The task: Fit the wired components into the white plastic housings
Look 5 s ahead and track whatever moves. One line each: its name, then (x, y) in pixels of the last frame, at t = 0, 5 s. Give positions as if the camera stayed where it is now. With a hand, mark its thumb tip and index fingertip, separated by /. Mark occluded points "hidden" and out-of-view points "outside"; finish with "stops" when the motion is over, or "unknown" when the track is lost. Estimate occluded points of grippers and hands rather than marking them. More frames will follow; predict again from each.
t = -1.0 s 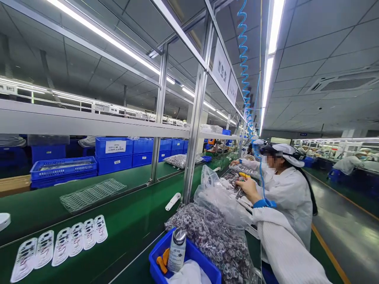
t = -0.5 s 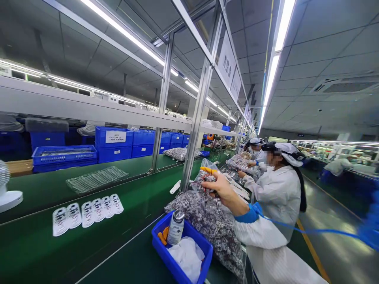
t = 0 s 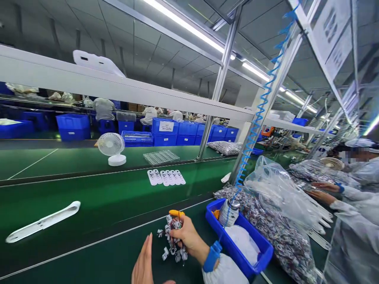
bunch of small wired components: (175, 238) (139, 241)

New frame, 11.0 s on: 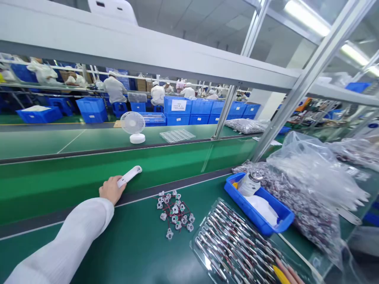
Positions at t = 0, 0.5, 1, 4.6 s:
bunch of small wired components: (175, 213) (168, 202) (148, 208) (151, 218)
white plastic housing: (129, 177) (141, 172) stops
left hand: (124, 180)/(121, 176) (186, 221)/(197, 214) (158, 228)/(169, 222) outside/(43, 271)

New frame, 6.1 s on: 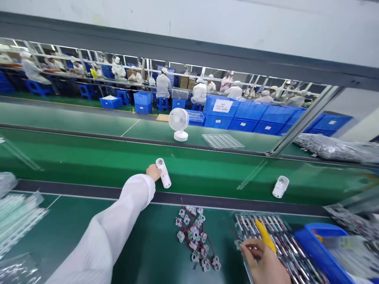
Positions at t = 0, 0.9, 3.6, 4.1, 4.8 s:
white plastic housing: (163, 173) outside outside outside outside
single small wired component: (239, 245) hidden (227, 263) (227, 263) (238, 259)
left hand: (166, 168)/(163, 169) outside unknown
right hand: (242, 241)/(242, 245) (144, 258)/(135, 262) (172, 283)/outside outside/(160, 280) (236, 260)/(234, 264)

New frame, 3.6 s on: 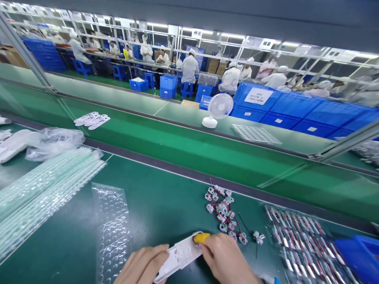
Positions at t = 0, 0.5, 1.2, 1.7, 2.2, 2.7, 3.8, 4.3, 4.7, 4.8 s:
white plastic housing: (179, 256) (177, 254) (177, 239) (185, 251) (186, 252) (189, 253) (179, 242) (174, 242) stops
single small wired component: (258, 237) (258, 237) (269, 240) (209, 254) (207, 254) (204, 253) (221, 262) (213, 265) (207, 267) (206, 267)
right hand: (204, 238)/(205, 254) (206, 248)/(197, 232) (269, 239)/(263, 243) (220, 250)/(220, 255) (211, 248)/(204, 259) (214, 246)/(207, 249) (234, 262)/(232, 263) unknown

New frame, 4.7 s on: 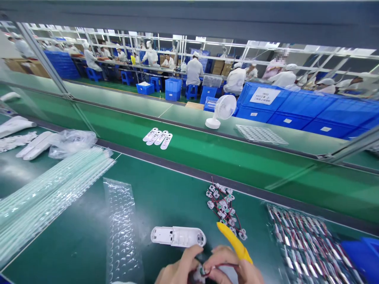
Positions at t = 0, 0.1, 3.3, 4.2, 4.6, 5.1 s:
clear plastic sheet with round pads: (121, 230) (121, 230) hidden (140, 209) (146, 216) (148, 210)
white plastic housing: (178, 237) (178, 238) (240, 169) stops
white plastic housing: hidden hidden (56, 193) (116, 215) (120, 224) (120, 224)
white plastic housing: hidden hidden (55, 186) (98, 194) stops
white plastic housing: hidden hidden (54, 180) (89, 186) stops

